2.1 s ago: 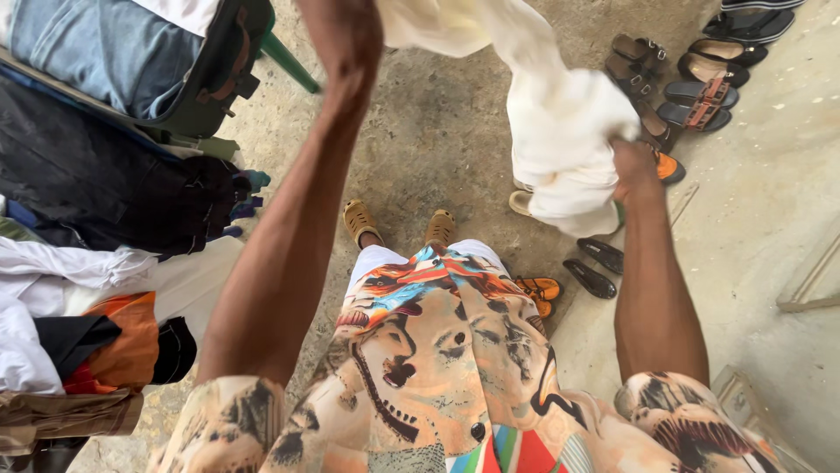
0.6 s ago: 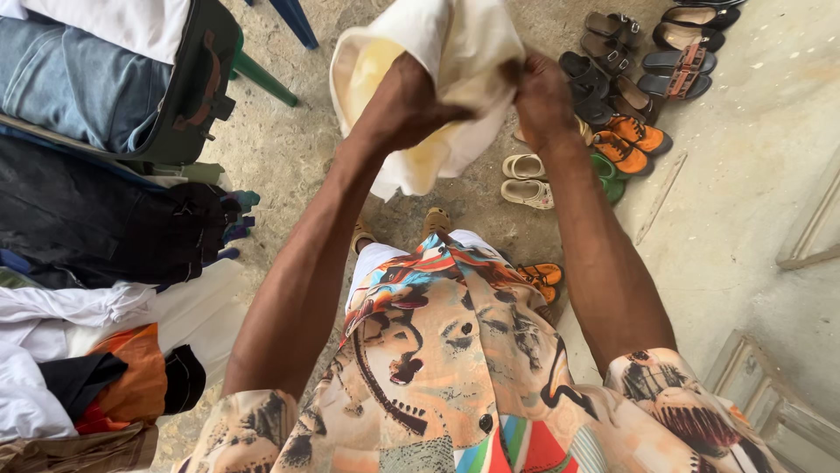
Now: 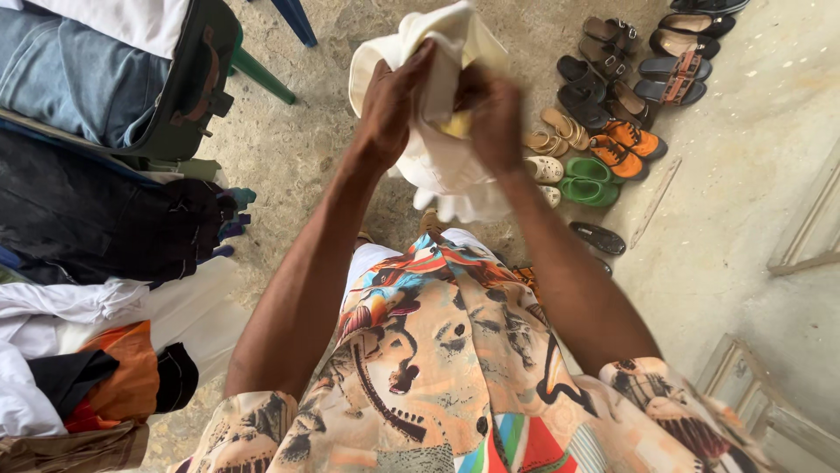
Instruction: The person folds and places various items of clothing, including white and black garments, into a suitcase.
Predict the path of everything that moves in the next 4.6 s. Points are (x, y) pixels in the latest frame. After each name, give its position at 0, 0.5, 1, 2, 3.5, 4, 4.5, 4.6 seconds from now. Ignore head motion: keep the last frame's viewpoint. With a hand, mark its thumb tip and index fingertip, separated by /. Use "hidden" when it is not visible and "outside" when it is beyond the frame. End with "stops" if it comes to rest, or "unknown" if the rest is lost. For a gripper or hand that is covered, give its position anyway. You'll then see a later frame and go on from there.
cream-white garment: (436, 112) (452, 94) (418, 119) (442, 115) (449, 99) (397, 95) (396, 89) (400, 100)
left hand: (418, 53)/(420, 65) (499, 109)/(498, 118) (421, 125)/(416, 93) (438, 97)/(446, 101) (450, 66)/(436, 99) (305, 102)/(311, 98) (347, 27)/(406, 36) (353, 0)/outside
right hand: (472, 87)/(450, 87) (425, 135)/(430, 100) (415, 100)/(420, 65) (422, 85)/(428, 55) (418, 70)/(418, 47) (403, 28)/(404, 3) (388, 38)/(381, 3) (385, 72)/(381, 37)

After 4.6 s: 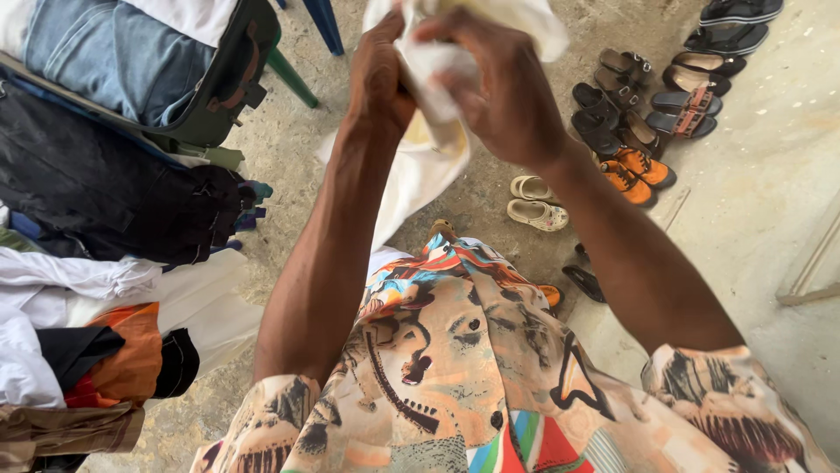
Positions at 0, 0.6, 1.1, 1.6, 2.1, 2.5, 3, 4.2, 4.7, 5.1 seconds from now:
cream-white garment: (430, 105) (423, 72) (417, 79) (426, 115) (421, 84) (438, 79) (489, 89) (471, 110) (471, 89) (475, 84)
left hand: (389, 9)/(421, 6) (362, 38)/(393, 27) (384, 56)/(406, 66) (402, 49)/(403, 86) (402, 31)/(398, 36) (392, 26)/(395, 16) (364, 24)/(374, 29) (464, 2)/(482, 1) outside outside
right hand: (426, 74)/(426, 40) (441, 116)/(464, 74) (520, 4)/(531, 6) (564, 17)/outside (470, 89)/(457, 46) (481, 37)/(486, 35) outside (532, 89)/(531, 77) (560, 156)/(564, 148) (593, 154)/(592, 145)

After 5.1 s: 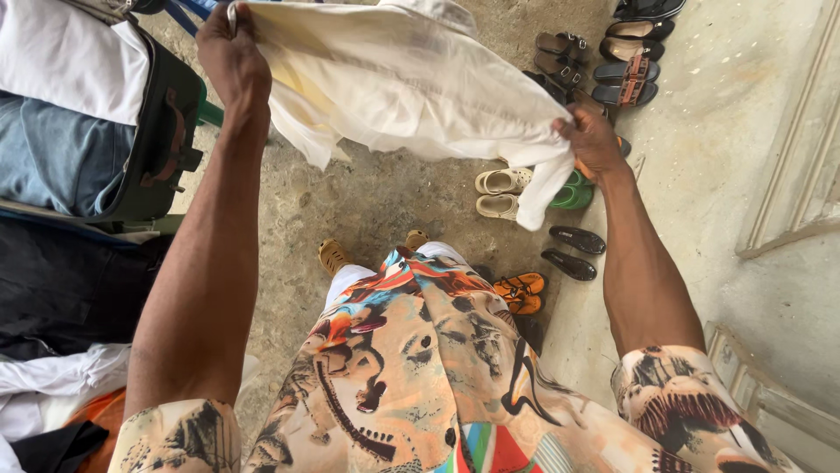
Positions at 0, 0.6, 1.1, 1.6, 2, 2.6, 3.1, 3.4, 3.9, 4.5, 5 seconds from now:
cream-white garment: (413, 89) (416, 104) (395, 184) (429, 176) (421, 120) (399, 63) (356, 57) (365, 78) (388, 118) (329, 124) (329, 113)
left hand: (235, 9)/(258, 16) (251, 66)/(257, 62) (378, 93)/(402, 73) (403, 67)/outside (376, 18)/outside (295, 66)/(293, 50) unknown
right hand: (549, 132)/(547, 122) (579, 137)/(584, 126) (418, 82)/(420, 64) (400, 69)/(412, 46) (431, 3)/(434, 3) (465, 0)/outside outside outside (434, 73)/(459, 50) (379, 64)/(388, 64) (409, 99)/(407, 87)

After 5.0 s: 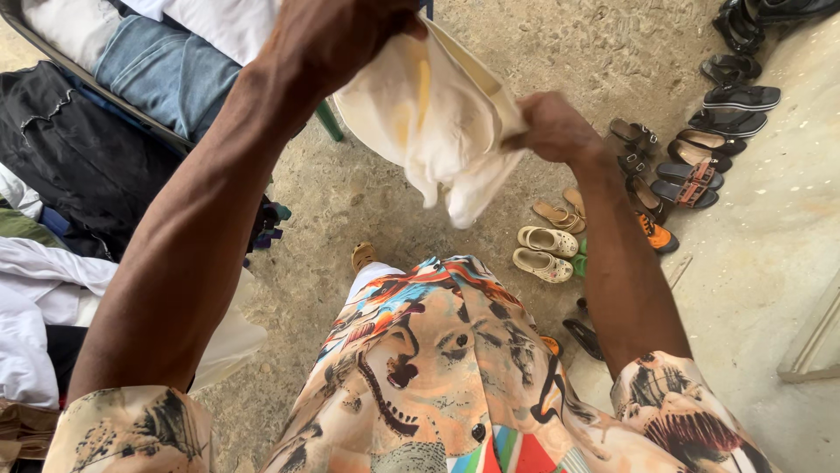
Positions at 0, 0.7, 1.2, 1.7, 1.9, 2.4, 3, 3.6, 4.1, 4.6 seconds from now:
cream-white garment: (430, 125) (388, 141) (366, 148) (372, 156) (382, 159) (396, 141) (386, 137) (377, 136) (368, 96) (394, 90)
left hand: (417, 34)/(402, 34) (433, 60)/(417, 61) (400, 66)/(373, 70) (409, 77)/(385, 78) (417, 83)/(398, 81) (425, 60)/(412, 60) (420, 29)/(403, 48) (392, 43)/(380, 41) outside/(351, 12) outside
right hand: (499, 136)/(499, 126) (438, 117)/(452, 114) (411, 143)/(397, 106) (401, 147)/(397, 97) (398, 148)/(400, 107) (416, 148)/(426, 119) (404, 161)/(407, 145) (425, 90)/(437, 57) (425, 29)/(448, 21) (436, 78)/(412, 90)

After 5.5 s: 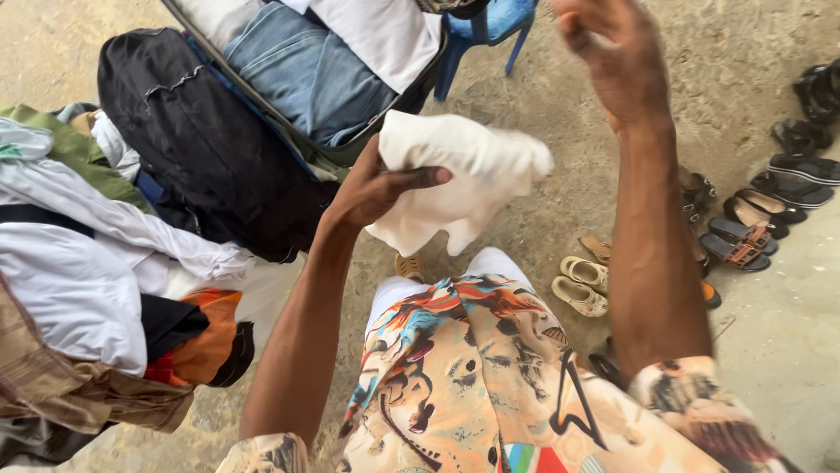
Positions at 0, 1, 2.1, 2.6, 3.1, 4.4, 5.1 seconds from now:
cream-white garment: (453, 177) (515, 153) (379, 81) outside outside outside outside
left hand: (439, 171)/(433, 129) (531, 181)/(451, 101) (345, 83)/(351, 90) (333, 13)/(303, 32) outside outside (443, 3)/outside
right hand: (559, 37)/(544, 31) (477, 89)/(465, 116) (417, 44)/(401, 53) outside outside outside outside

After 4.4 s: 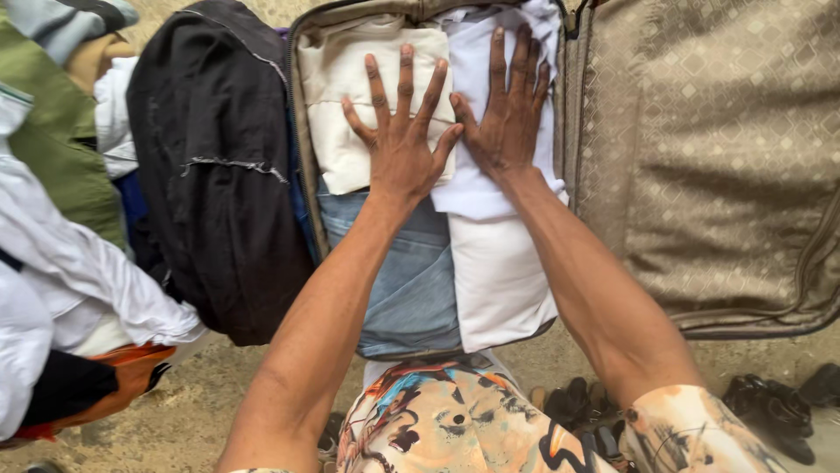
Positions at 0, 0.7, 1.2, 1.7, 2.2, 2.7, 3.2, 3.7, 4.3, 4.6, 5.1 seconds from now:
left hand: (458, 126)/(440, 66) (473, 181)/(458, 89) (433, 194)/(423, 139) (428, 208)/(439, 166) (430, 208)/(442, 168) (434, 207)/(442, 166) (458, 216)/(485, 177) (469, 205)/(484, 166) (490, 23)/outside (499, 7)/outside outside
right hand: (445, 91)/(498, 27) (474, 96)/(512, 44) (457, 145)/(488, 104) (399, 215)/(439, 183) (420, 212)/(447, 185) (398, 240)/(446, 204) (397, 233)/(454, 211) (426, 222)/(464, 203) (462, 49)/outside (471, 33)/outside (470, 10)/outside

